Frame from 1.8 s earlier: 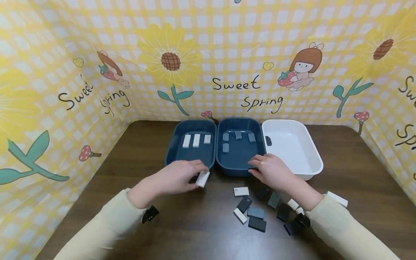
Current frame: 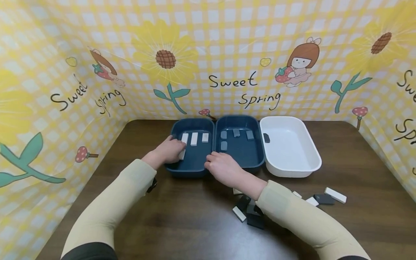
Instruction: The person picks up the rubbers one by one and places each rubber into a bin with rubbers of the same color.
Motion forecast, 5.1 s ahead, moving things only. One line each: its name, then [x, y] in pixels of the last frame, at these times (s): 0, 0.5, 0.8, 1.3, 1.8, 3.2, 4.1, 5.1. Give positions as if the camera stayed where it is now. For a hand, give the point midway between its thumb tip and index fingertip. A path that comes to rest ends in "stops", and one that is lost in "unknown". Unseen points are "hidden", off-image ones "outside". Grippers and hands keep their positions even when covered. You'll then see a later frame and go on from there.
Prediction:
black rubber: [260, 192] [260, 192] [260, 192] [260, 192] [260, 192] [259, 191] [265, 191] [287, 139]
left hand: [176, 152] [176, 151] [176, 150] [177, 150] [178, 148] [198, 171] [201, 170] [259, 161]
right hand: [201, 167] [200, 167] [200, 168] [199, 167] [205, 166] [252, 190] [259, 193] [279, 143]

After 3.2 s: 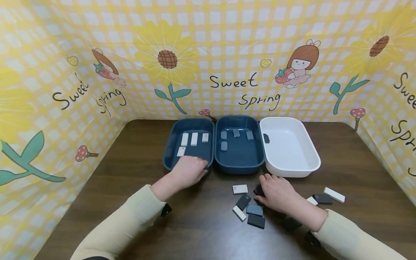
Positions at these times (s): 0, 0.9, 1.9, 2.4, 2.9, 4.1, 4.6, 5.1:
black rubber: [259, 191] [266, 190] [286, 139] [280, 137] [283, 138] [277, 137] stops
left hand: [199, 171] [202, 169] [259, 161] [264, 165] stops
right hand: [252, 189] [259, 192] [279, 143] [273, 139] [276, 140] [272, 139] [276, 134] [278, 138]

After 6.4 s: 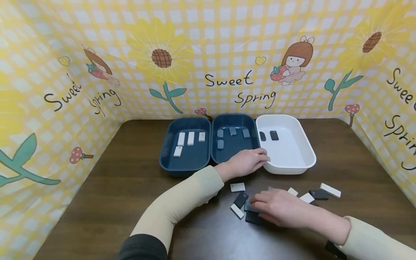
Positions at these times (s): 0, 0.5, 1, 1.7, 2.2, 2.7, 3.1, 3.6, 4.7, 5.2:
black rubber: [254, 217] [252, 220] [251, 221] [256, 221] [262, 210] [283, 185] [294, 162] [292, 141] [283, 133] [283, 135]
right hand: [247, 212] [244, 223] [242, 221] [248, 220] [252, 210] [271, 186] [283, 164] [281, 144] [275, 134] [275, 137]

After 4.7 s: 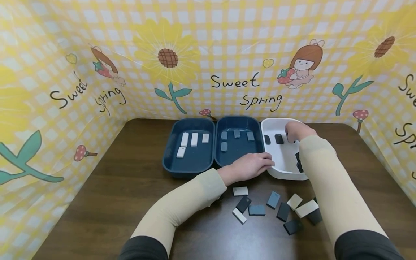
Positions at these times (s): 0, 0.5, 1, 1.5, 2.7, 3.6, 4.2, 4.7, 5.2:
blue-gray rubber: [274, 199] [274, 199] [274, 199] [274, 199] [274, 199] [272, 200] [279, 196] [279, 189] [272, 175]
left hand: [265, 166] [265, 166] [265, 166] [265, 165] [265, 166] [265, 166] [265, 166] [256, 160] [222, 158]
right hand: [280, 137] [280, 140] [280, 134] [284, 133] [272, 197] [264, 201] [269, 198] [268, 190] [261, 178]

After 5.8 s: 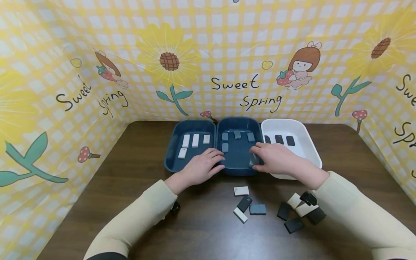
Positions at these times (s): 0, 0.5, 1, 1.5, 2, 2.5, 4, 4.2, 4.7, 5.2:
blue-gray rubber: [254, 160] [243, 147] [238, 147] stops
blue-gray rubber: [258, 209] [258, 209] [258, 209] [258, 209] [258, 209] [258, 209] [257, 208] [257, 208] [260, 208] [262, 193]
right hand: [244, 161] [234, 147] [228, 146] [228, 145] [233, 143] [249, 150] [252, 209] [252, 208] [254, 207] [256, 194]

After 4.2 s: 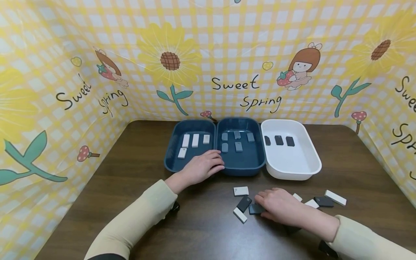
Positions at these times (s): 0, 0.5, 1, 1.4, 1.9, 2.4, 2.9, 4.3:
blue-gray rubber: [257, 208] [260, 208] [262, 194] [261, 168] [253, 149] [250, 149] stops
right hand: [252, 208] [254, 207] [256, 194] [256, 170] [249, 152] [242, 143] [242, 148] [241, 150]

